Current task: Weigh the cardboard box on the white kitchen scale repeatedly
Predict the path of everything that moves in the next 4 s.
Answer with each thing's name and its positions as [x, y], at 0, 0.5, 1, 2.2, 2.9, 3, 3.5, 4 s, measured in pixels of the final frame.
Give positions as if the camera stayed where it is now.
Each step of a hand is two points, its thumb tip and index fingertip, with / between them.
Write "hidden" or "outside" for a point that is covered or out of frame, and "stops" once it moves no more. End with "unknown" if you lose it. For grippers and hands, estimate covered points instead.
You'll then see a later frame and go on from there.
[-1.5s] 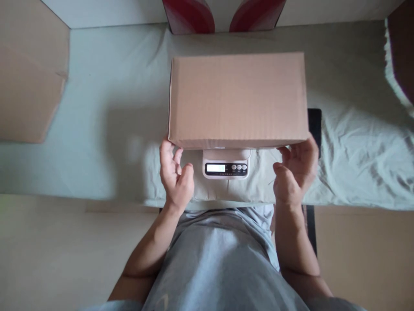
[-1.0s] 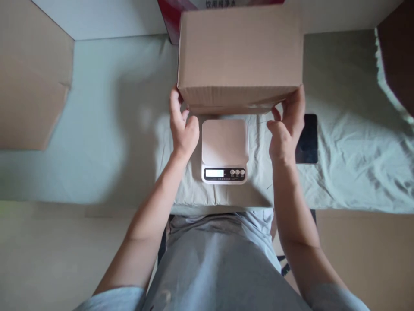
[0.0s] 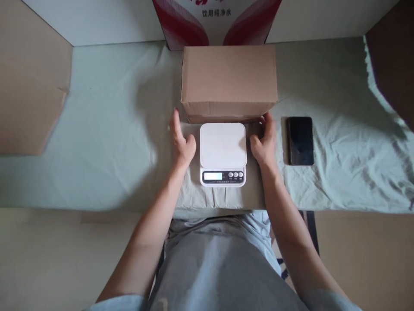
plain brown cardboard box: [229, 83] [242, 54] [237, 117] [233, 123] [244, 60] [240, 54] [230, 83] [230, 83]
left hand: [192, 135]/[178, 111] [192, 138]/[171, 104] [193, 181]/[177, 155] [183, 175]/[168, 155] [194, 125]/[166, 91] [191, 118]/[171, 89] [188, 120]/[174, 101] [174, 116]/[163, 101]
right hand: [251, 137]/[263, 110] [264, 143]/[281, 104] [258, 180]/[273, 155] [260, 172]/[267, 161] [263, 127]/[299, 86] [259, 120]/[286, 84] [256, 128]/[272, 102] [258, 130]/[277, 105]

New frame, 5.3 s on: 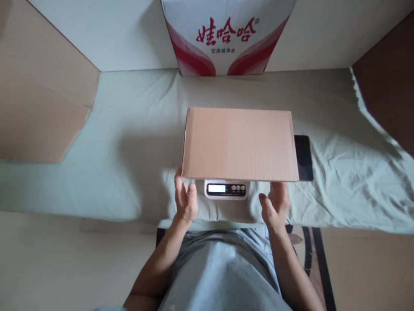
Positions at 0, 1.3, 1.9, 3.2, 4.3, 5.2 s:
plain brown cardboard box: [240, 144] [236, 146] [248, 81] [232, 107] [235, 144] [235, 144]
right hand: [261, 192]/[267, 176] [265, 186]/[276, 170] [275, 152]/[291, 120] [259, 142]/[259, 127] [264, 194]/[267, 172] [279, 187]/[282, 167]

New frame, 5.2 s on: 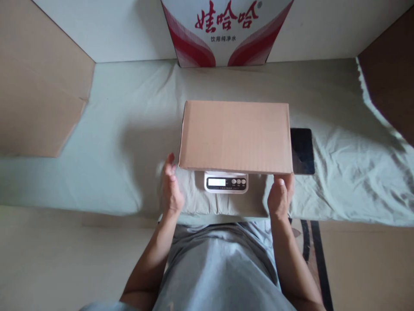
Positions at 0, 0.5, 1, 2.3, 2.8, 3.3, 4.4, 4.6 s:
plain brown cardboard box: [235, 137] [252, 70] [233, 99] [243, 85] [238, 127] [235, 132] [244, 89] [235, 90]
left hand: [172, 177]/[171, 158] [181, 132]/[185, 109] [189, 124]/[186, 111] [188, 129]/[191, 115] [183, 180]/[186, 162] [173, 174]/[169, 158] [185, 135]/[183, 114] [190, 127]/[187, 112]
right hand: [281, 180]/[284, 161] [295, 137]/[288, 115] [269, 133]/[268, 116] [270, 139]/[271, 118] [270, 187]/[274, 162] [274, 180]/[278, 161] [277, 143]/[285, 115] [267, 132]/[266, 112]

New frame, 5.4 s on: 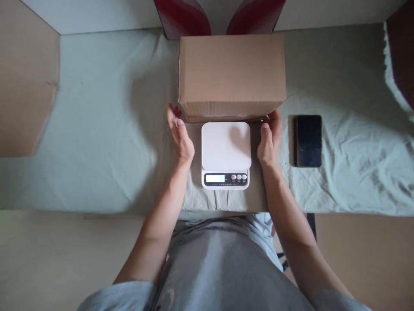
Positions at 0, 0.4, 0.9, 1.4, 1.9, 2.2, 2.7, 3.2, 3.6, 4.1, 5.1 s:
plain brown cardboard box: [232, 77] [232, 77] [249, 88] [238, 118] [237, 116] [238, 117] [245, 50] [233, 76] [233, 76] [241, 55] [237, 119]
left hand: [178, 121]/[170, 104] [189, 123]/[186, 101] [178, 171]/[175, 138] [178, 177]/[172, 155] [178, 170]/[179, 157] [176, 184]/[168, 159] [179, 115]/[174, 86] [176, 120]/[165, 99] [172, 117]/[156, 100] [185, 124]/[180, 100] [172, 177]/[164, 154]
right hand: [267, 127]/[271, 104] [263, 128]/[267, 104] [283, 176]/[295, 143] [272, 180]/[281, 157] [267, 175]/[274, 156] [285, 182]/[292, 156] [295, 123]/[297, 88] [277, 124]/[291, 101] [283, 120]/[292, 103] [275, 128]/[279, 101] [286, 174]/[285, 155]

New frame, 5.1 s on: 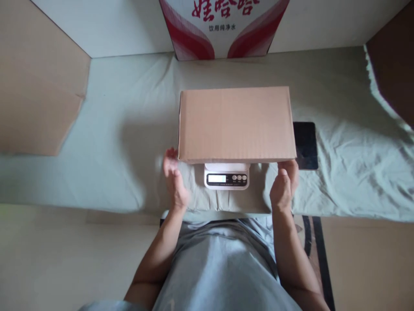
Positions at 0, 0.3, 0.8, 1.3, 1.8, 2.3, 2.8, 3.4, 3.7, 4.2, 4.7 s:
plain brown cardboard box: [237, 124] [237, 124] [237, 124] [245, 96] [235, 81] [234, 89] [234, 89] [250, 69] [243, 102] [237, 124] [237, 124]
left hand: [178, 173]/[172, 152] [174, 165]/[162, 151] [181, 166]/[164, 151] [182, 163]/[182, 135] [189, 122]/[185, 106] [180, 124]/[173, 107] [180, 124]/[174, 106] [176, 134]/[180, 107] [180, 164]/[183, 137] [175, 172]/[166, 149] [174, 169]/[166, 148]
right hand: [282, 173]/[281, 155] [272, 167]/[276, 157] [267, 171]/[272, 162] [277, 165]/[291, 135] [262, 130]/[271, 105] [267, 130]/[283, 107] [263, 131]/[278, 108] [273, 145]/[285, 114] [271, 170]/[283, 142] [272, 178]/[288, 154] [272, 177]/[289, 153]

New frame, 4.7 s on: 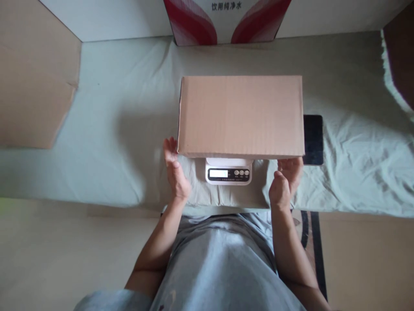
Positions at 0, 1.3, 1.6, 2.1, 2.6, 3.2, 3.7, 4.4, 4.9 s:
plain brown cardboard box: [241, 117] [246, 50] [236, 74] [234, 77] [234, 77] [253, 71] [240, 120] [242, 119] [247, 67]
left hand: [174, 164]/[165, 142] [186, 112]/[180, 86] [191, 113]/[187, 97] [183, 117]/[165, 99] [193, 119]/[188, 99] [186, 145]/[179, 115] [186, 173]/[176, 151] [184, 172]/[189, 151] [191, 115]/[187, 94]
right hand: [276, 172]/[294, 147] [274, 128]/[288, 93] [266, 125]/[270, 101] [269, 126]/[282, 102] [262, 128]/[267, 104] [277, 157]/[300, 123] [271, 178]/[281, 156] [271, 173]/[286, 148] [273, 125]/[289, 95]

